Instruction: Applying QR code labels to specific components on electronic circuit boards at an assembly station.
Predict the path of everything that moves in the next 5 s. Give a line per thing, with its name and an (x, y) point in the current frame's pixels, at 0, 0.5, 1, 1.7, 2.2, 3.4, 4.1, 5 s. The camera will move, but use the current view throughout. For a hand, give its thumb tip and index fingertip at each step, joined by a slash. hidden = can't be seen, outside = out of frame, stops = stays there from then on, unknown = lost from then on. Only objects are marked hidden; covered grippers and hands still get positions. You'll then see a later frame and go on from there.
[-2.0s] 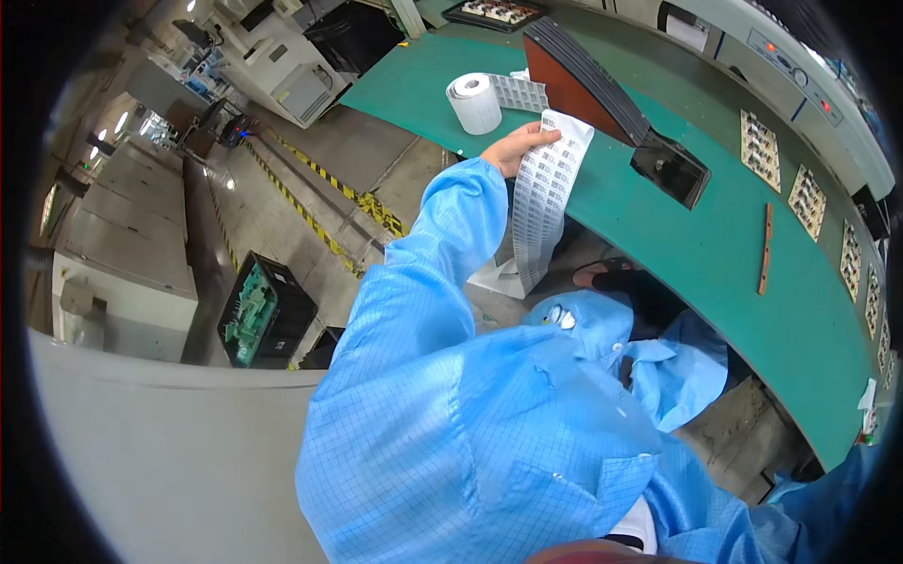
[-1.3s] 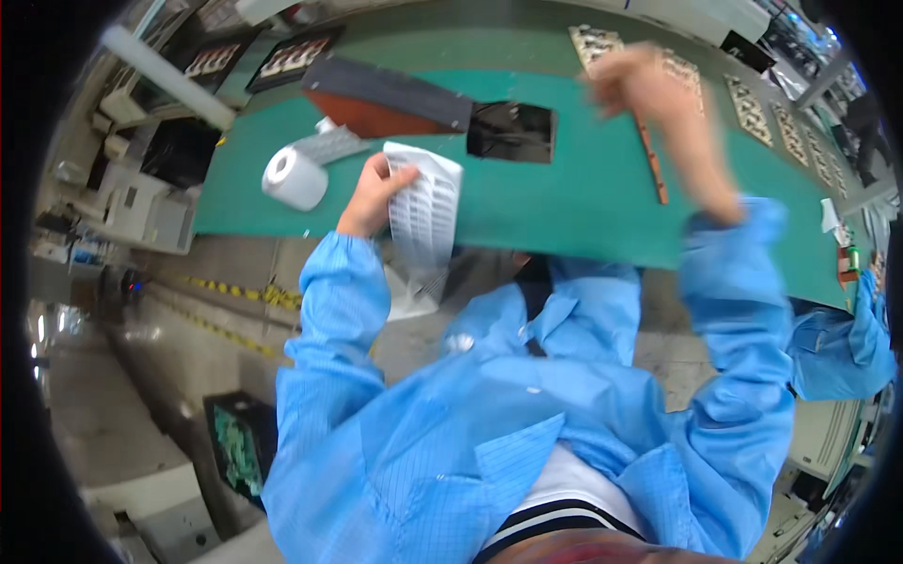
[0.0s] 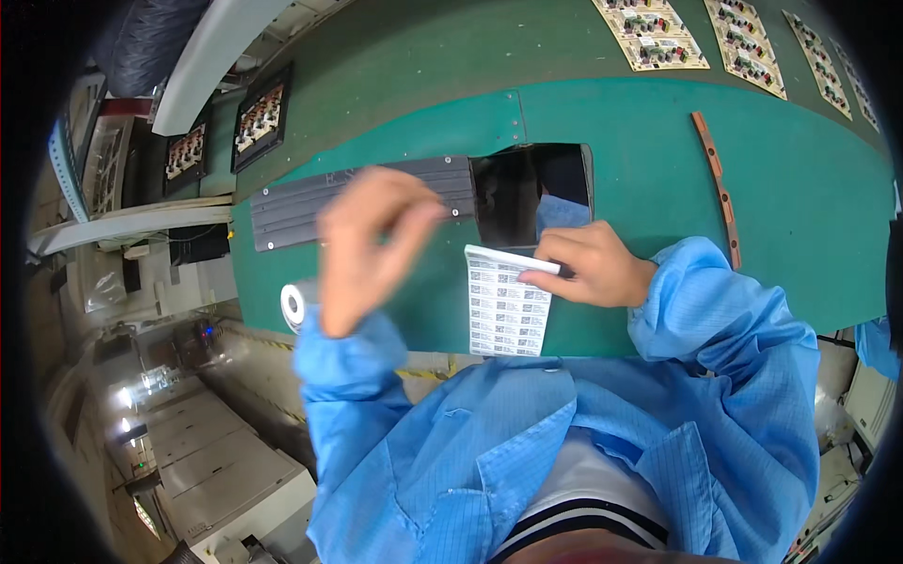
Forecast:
strip of QR code labels: (508, 303) (504, 315) (506, 309) (479, 412) (516, 313) (511, 267) (518, 273) (513, 297)
black carrier tray: (261, 116) (261, 116) (273, 119) (540, 85) (578, 183) stops
beige circuit board panel: (258, 117) (258, 117) (270, 123) (520, 82) (585, 182) stops
brown clamp bar: hidden hidden hidden (559, 66) (604, 206) stops
left hand: (426, 206)/(424, 207) (254, 132)/(248, 107) (302, 137)/(286, 137) (461, 176)/(463, 151) (545, 304)/(546, 283) (492, 217)/(475, 229) (499, 221)/(486, 231) (497, 274)/(482, 265)
right hand: (531, 281)/(547, 265) (512, 287)/(525, 267) (519, 274)/(529, 258) (516, 412)/(526, 396) (551, 320)/(567, 304) (550, 210)/(529, 169) (560, 210)/(538, 140) (610, 210)/(575, 198)

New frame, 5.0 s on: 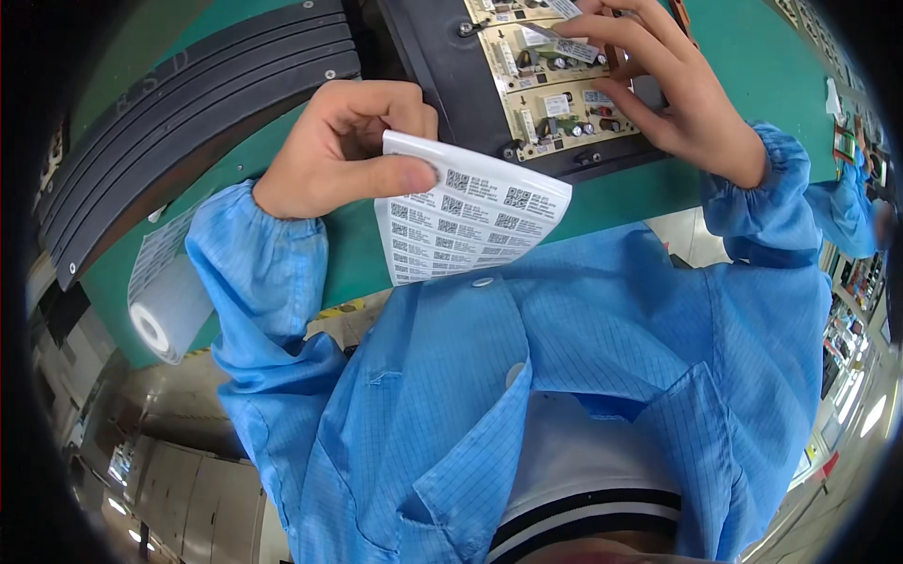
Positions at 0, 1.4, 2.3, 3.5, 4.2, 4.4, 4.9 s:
brown clamp bar: (615, 59) (615, 59) (615, 59) (611, 35) (659, 9) stops
right hand: (594, 65)/(566, 40) (564, 5)/outside outside outside outside outside outside

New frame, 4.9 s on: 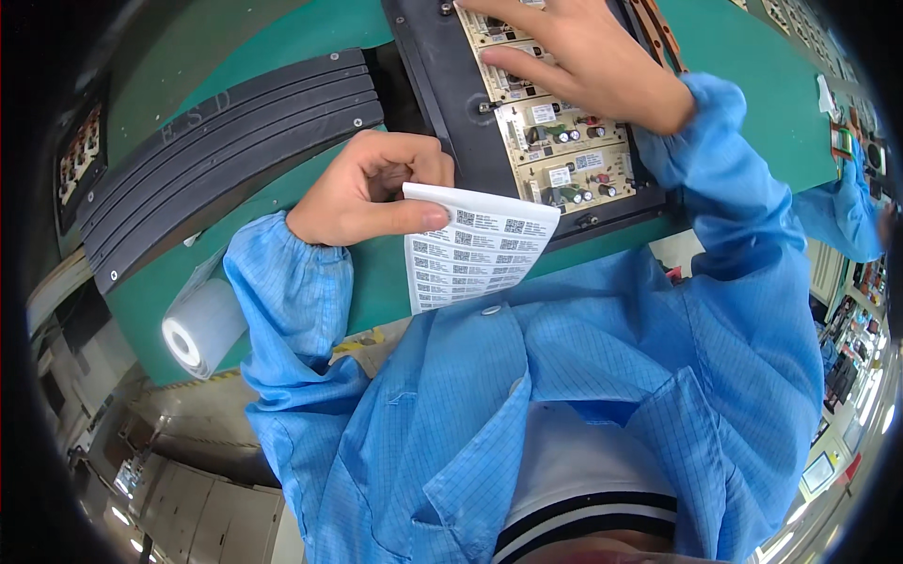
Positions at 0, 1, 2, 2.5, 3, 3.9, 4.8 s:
strip of QR code labels: (473, 247) (457, 258) (436, 259) (286, 405) (326, 439) (435, 253) (429, 256)
black carrier tray: (536, 106) (536, 106) (543, 141) (518, 110) stops
beige circuit board panel: (553, 106) (553, 106) (553, 106) (553, 106) (519, 120) (524, 92) outside
left hand: (451, 222)/(413, 212) (417, 241)/(390, 223) (368, 276)/(349, 250) (195, 518)/(184, 495) (273, 421)/(271, 387) (407, 225)/(392, 223) (407, 223)/(391, 220)
right hand: (486, 57)/outside (633, 102)/(630, 44) (640, 192)/(638, 114) (557, 223)/(519, 187) (558, 186)/(533, 161) (541, 236)/(540, 181) outside

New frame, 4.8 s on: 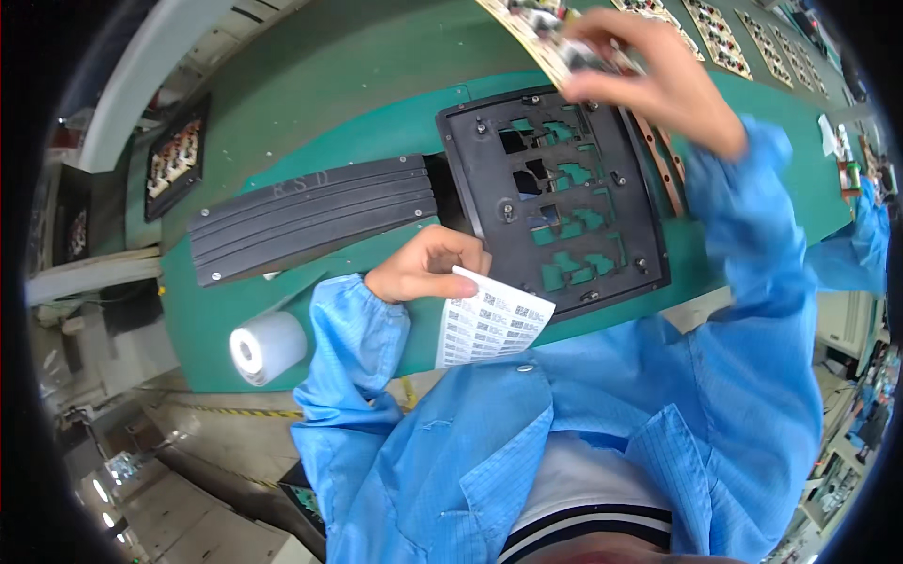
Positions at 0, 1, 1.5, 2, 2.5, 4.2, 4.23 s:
strip of QR code labels: (487, 321) (483, 320) (472, 386) (480, 418) (516, 467) (493, 351) (508, 332)
beige circuit board panel: (553, 31) (592, 27) stops
black carrier tray: (176, 157) (176, 157) (188, 148) (212, 120) (349, 59) (566, 215) (566, 215)
beige circuit board panel: (175, 155) (175, 155) (187, 149) hidden hidden (572, 210) (572, 210)
left hand: (472, 294)/(459, 291) (218, 134)/(243, 152) (203, 185)/(195, 174) (228, 155)/(212, 156) (294, 138)/(288, 127) (461, 245)/(440, 206) (462, 238)/(442, 198)
right hand: (586, 122)/(587, 51) (516, 335)/(512, 310) (526, 381)/(519, 352) (511, 389)/(512, 354) (551, 424)/(544, 400) (522, 340)/(504, 315) (520, 326)/(492, 301)

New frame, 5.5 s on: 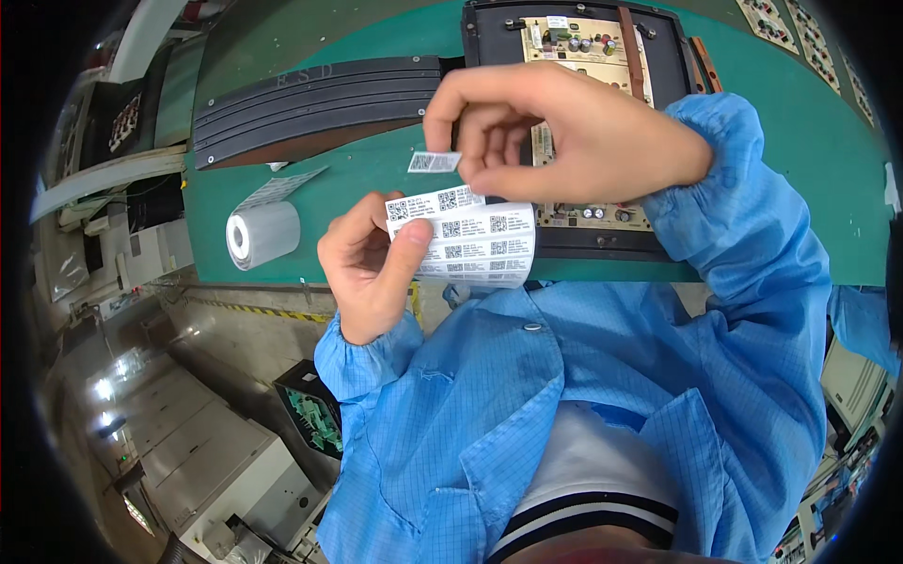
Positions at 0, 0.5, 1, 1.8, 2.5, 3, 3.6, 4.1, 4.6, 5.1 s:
strip of QR code labels: (466, 240) (485, 234) (459, 219) (477, 206) (482, 210) stops
left hand: (424, 217)/(406, 239) (453, 198)/(427, 225) (412, 152)/(395, 197) (451, 123)/(433, 158) (460, 131)/(442, 160) (464, 133)/(451, 163) (467, 139)/(454, 167) (470, 141)/(452, 169) stops
right hand: (486, 183)/(446, 153) (483, 129)/(433, 73) (496, 160)/(425, 103) (651, 125)/(589, 72) (634, 157)/(592, 91) (614, 121)/(568, 62) (628, 103)/(597, 12) (612, 71)/(588, 11) (600, 25)/(616, 19) (599, 25)/(614, 18)

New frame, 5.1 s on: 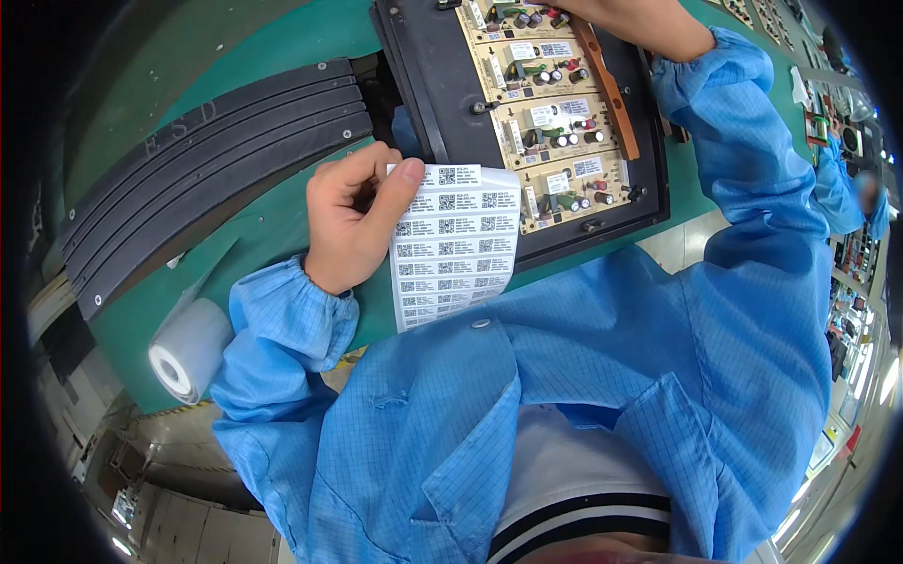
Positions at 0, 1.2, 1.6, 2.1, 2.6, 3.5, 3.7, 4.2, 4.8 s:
strip of QR code labels: (454, 243) (457, 245) (453, 245) (450, 242) (446, 240) (431, 238) (423, 240) (435, 277) (444, 296)
black carrier tray: (533, 120) (533, 120) (533, 120) (533, 120) (533, 120) (526, 115) (519, 116) (517, 115) (510, 120)
beige circuit board panel: (547, 113) (547, 113) (547, 113) (547, 113) (547, 113) (552, 111) (546, 111) (528, 110) (525, 106)
left hand: (418, 164)/(395, 201) (412, 165)/(386, 204) (407, 168)/(381, 207) (401, 161)/(384, 200) (407, 160)/(392, 192) (374, 151)/(376, 170) (363, 166)/(364, 185) (381, 217)/(368, 244) (414, 256)/(395, 272)
right hand: outside (633, 4)/outside (533, 35)/outside (534, 111)/(508, 53) (518, 186)/(490, 149) (641, 63)/(648, 10) (618, 70)/(618, 17) (629, 176)/(635, 94) (559, 261)/(520, 217)

